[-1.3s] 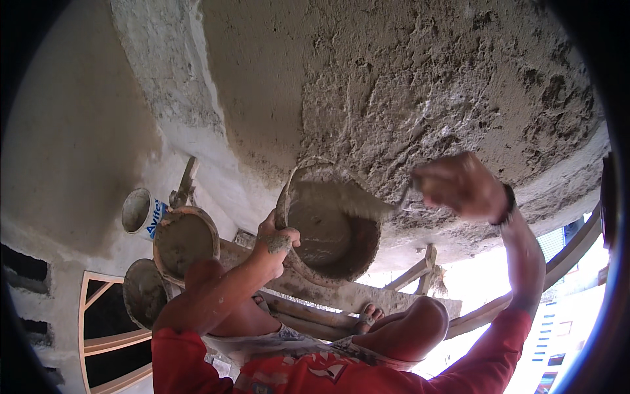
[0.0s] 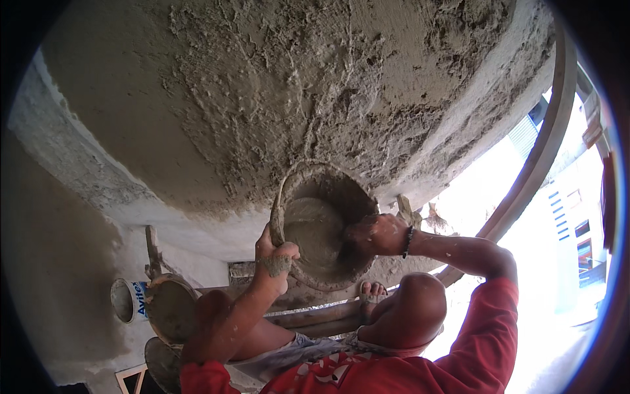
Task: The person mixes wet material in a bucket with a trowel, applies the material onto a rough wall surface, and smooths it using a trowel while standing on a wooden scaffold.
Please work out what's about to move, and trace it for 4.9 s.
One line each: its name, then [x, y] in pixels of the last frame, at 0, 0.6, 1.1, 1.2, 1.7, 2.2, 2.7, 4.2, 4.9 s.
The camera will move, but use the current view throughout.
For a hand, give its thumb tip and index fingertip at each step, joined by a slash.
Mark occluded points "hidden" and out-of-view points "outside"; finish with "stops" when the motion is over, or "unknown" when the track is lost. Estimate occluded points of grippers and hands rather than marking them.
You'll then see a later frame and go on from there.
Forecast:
mortar-coated bucket: [325, 226] [338, 227] [368, 230] [376, 226] [395, 218] [374, 225] [380, 227] [404, 210] [422, 198]
metal masonry trowel: hidden [374, 177] [398, 210] [393, 213] [403, 220] [414, 228] [433, 189] [470, 147] hidden
left hand: [295, 248]/[290, 225] [316, 244]/[310, 218] [342, 239]/[339, 214] [353, 234]/[351, 209] [370, 233]/[366, 205] [353, 234]/[344, 214] [360, 236]/[354, 214] [382, 224]/[376, 199] [394, 211]/[395, 180]
right hand: [363, 240]/[352, 232] [445, 160]/[439, 152] [425, 215]/[423, 205] [413, 224]/[411, 213] [415, 241]/[408, 231] [456, 219]/[450, 213] [470, 191]/[466, 183] [510, 157]/[505, 148] [433, 228]/[428, 215]

